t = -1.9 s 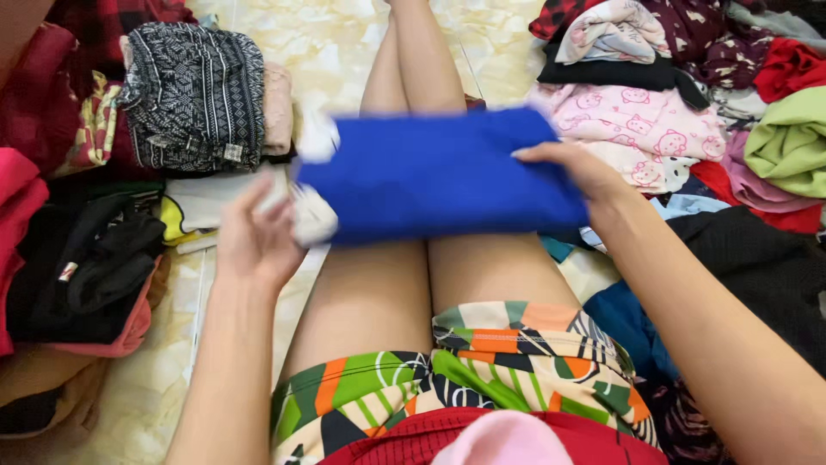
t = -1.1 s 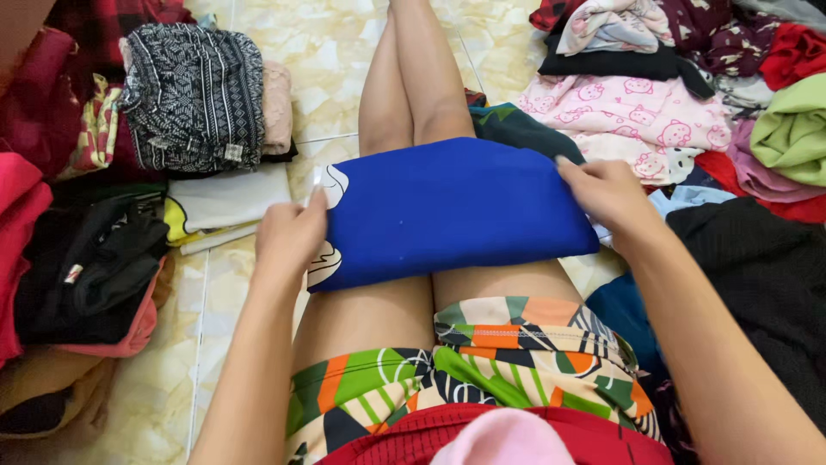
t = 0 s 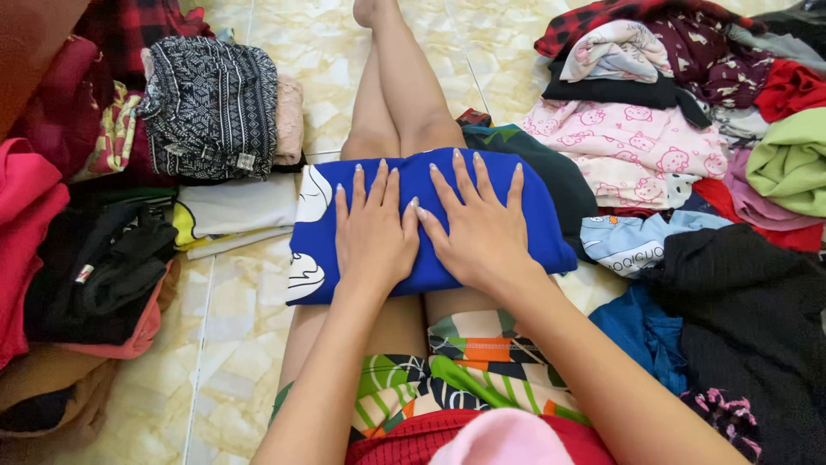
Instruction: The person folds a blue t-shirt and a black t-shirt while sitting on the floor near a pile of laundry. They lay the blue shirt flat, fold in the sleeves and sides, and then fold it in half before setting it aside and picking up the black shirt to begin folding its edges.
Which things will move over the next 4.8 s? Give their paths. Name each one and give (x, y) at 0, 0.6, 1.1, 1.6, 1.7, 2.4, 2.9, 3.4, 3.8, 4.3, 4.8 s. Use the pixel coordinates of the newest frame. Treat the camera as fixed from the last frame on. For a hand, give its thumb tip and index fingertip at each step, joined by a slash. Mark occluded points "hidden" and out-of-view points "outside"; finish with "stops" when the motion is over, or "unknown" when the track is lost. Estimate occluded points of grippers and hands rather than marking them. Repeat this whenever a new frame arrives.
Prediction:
blue t-shirt with white print: (430, 225) (413, 229) (419, 227) (417, 230) (421, 228) (414, 228) stops
left hand: (414, 209)/(395, 180) (403, 215)/(385, 184) (463, 241)/(483, 202) (553, 288)/(525, 220) (568, 296)/(544, 227) (529, 289)/(513, 220) (503, 260)/(508, 217) (500, 253)/(503, 215) (501, 248)/(505, 216) (516, 272)/(507, 216) (522, 275)/(508, 216)
right hand: (425, 216)/(435, 179) (427, 227)/(439, 192) (470, 243)/(479, 205) (553, 193)/(549, 208) (540, 204)/(543, 225) (515, 239)/(520, 257) (531, 231)/(530, 247) (508, 234)/(543, 215) (516, 235)/(534, 238) (533, 258)/(527, 251) (529, 249)/(520, 256)

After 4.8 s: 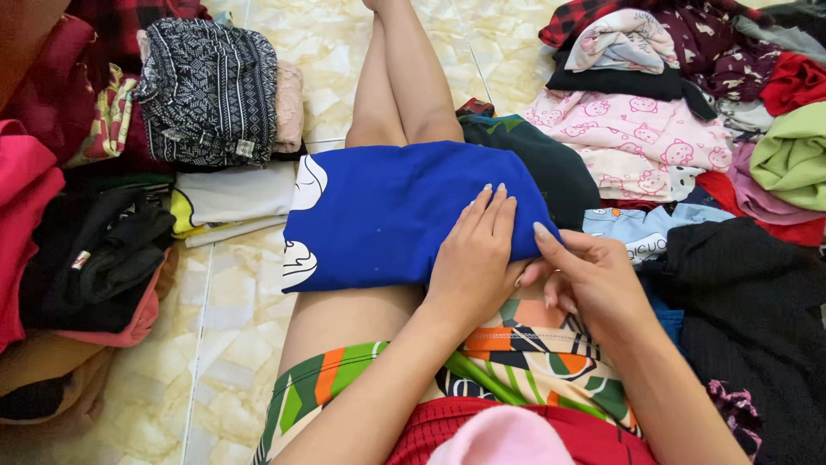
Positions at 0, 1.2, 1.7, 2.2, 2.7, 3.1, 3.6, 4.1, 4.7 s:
blue t-shirt with white print: (418, 214) (404, 216) (404, 215) (401, 216) (403, 215) (420, 206) (439, 211) (392, 183) (222, 39)
left hand: (527, 264)/(514, 204) (504, 208)/(498, 198) (481, 201)/(487, 218) (450, 192)/(469, 213) (446, 202)/(460, 195) (554, 241)/(539, 194) (362, 189)/(309, 175) (300, 176)/(276, 175) outside
right hand: (535, 237)/(525, 245) (531, 240)/(523, 242) (532, 241)/(523, 240) (533, 242)/(525, 240) (543, 205)/(524, 214) (523, 113)/(485, 126) (499, 165)/(514, 133) (470, 128)/(486, 105) outside

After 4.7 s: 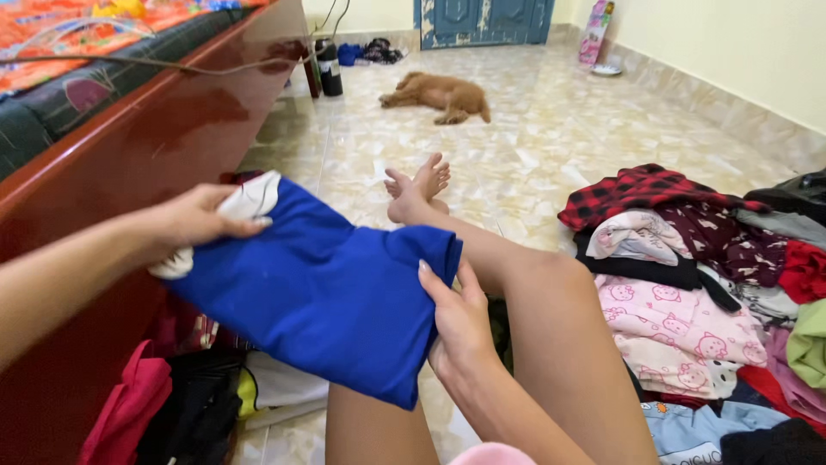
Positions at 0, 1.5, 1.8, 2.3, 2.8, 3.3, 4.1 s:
blue t-shirt with white print: (323, 291) (433, 361) (495, 366) (501, 404) (510, 409) (505, 411) (500, 408)
left hand: (279, 241)/(273, 220) (394, 331)/(378, 316) (402, 324)/(389, 320) (399, 400)/(377, 410) (406, 447)/(391, 451) (389, 447)/(388, 460) (383, 442)/outside
right hand: (420, 268)/(433, 254) (525, 336)/(539, 319) (594, 338)/(608, 312) (585, 421)/(615, 382) (610, 440)/(627, 453) (627, 440)/outside (626, 447)/(623, 452)

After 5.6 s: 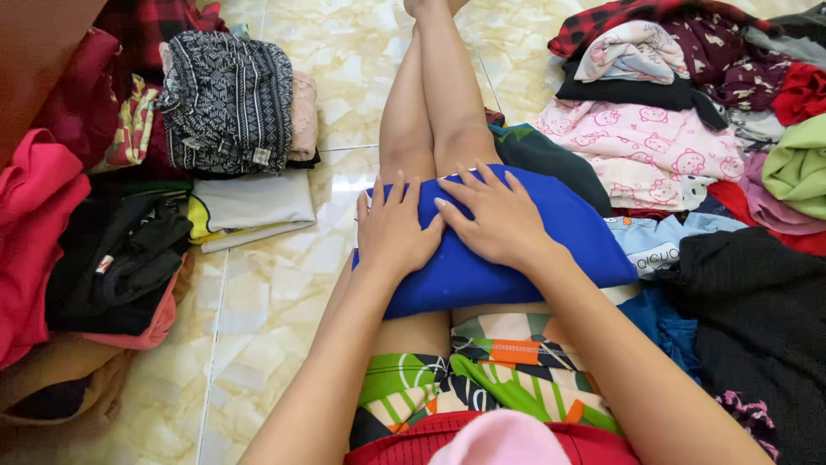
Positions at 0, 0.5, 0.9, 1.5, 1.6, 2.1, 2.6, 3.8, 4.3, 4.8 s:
blue t-shirt with white print: (488, 243) (488, 243) (489, 243) (489, 242) (489, 242) (490, 242) (484, 245) (488, 237) (451, 188) (333, 206)
left hand: (440, 219)/(417, 187) (443, 211)/(418, 187) (442, 218)/(419, 188) (443, 219)/(418, 188) (442, 219)/(419, 188) (442, 219)/(419, 188) (433, 198)/(389, 191) (425, 217)/(381, 224) (396, 147)/(407, 148) (301, 162)/(309, 166)
right hand: (440, 207)/(439, 189) (441, 208)/(442, 188) (444, 205)/(442, 189) (445, 205)/(440, 191) (444, 206)/(436, 195) (444, 205)/(438, 194) (463, 198)/(464, 177) (488, 343)/(461, 341) (507, 261)/(487, 284) (462, 258)/(446, 271)

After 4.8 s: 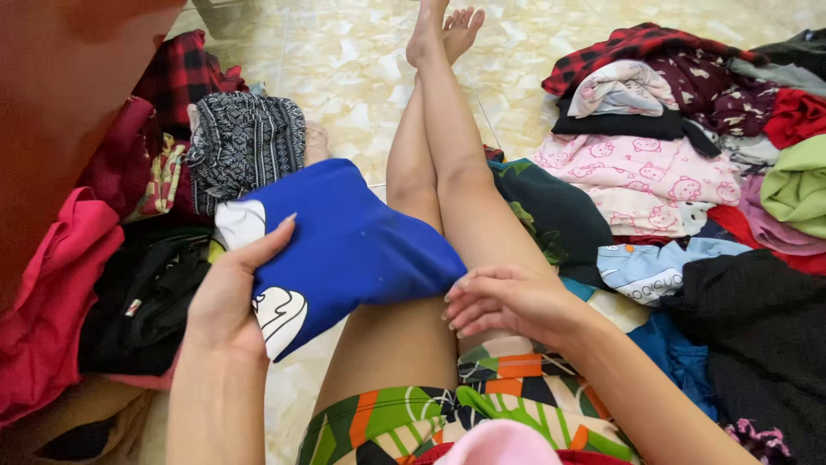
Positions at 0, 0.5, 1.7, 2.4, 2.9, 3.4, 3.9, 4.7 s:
blue t-shirt with white print: (336, 248) (328, 244) (224, 147) (222, 143) (225, 145) (230, 149) (228, 154) (239, 155)
left hand: (308, 210)/(315, 212) (281, 200)/(300, 202) (210, 179)/(218, 182) (249, 141)/(265, 152) (299, 201)/(303, 220) (233, 136)/(211, 125) (221, 179)/(211, 155) (418, 225)/(392, 203)

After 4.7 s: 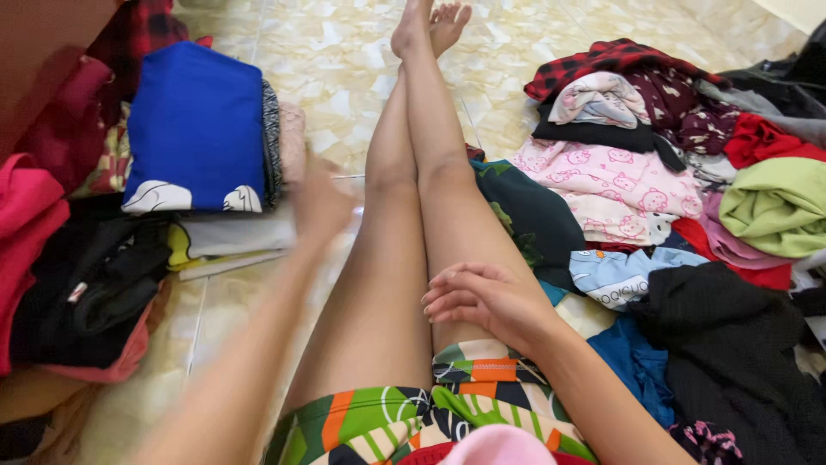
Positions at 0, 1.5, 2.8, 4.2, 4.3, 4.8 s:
black t-shirt: (725, 362) (725, 362) (725, 362) (746, 356) (744, 363) (584, 315)
left hand: (397, 220)/(371, 196) (307, 190)/(299, 182) (202, 83)/(187, 79) (573, 273)/(550, 274) (586, 264)/(565, 258) (521, 250)/(505, 232)
right hand: (448, 282)/(432, 289) (436, 214)/(437, 220) (315, 200)/(326, 201) (676, 287)/(716, 295) (677, 275)/(676, 292) (390, 286)/(395, 290)

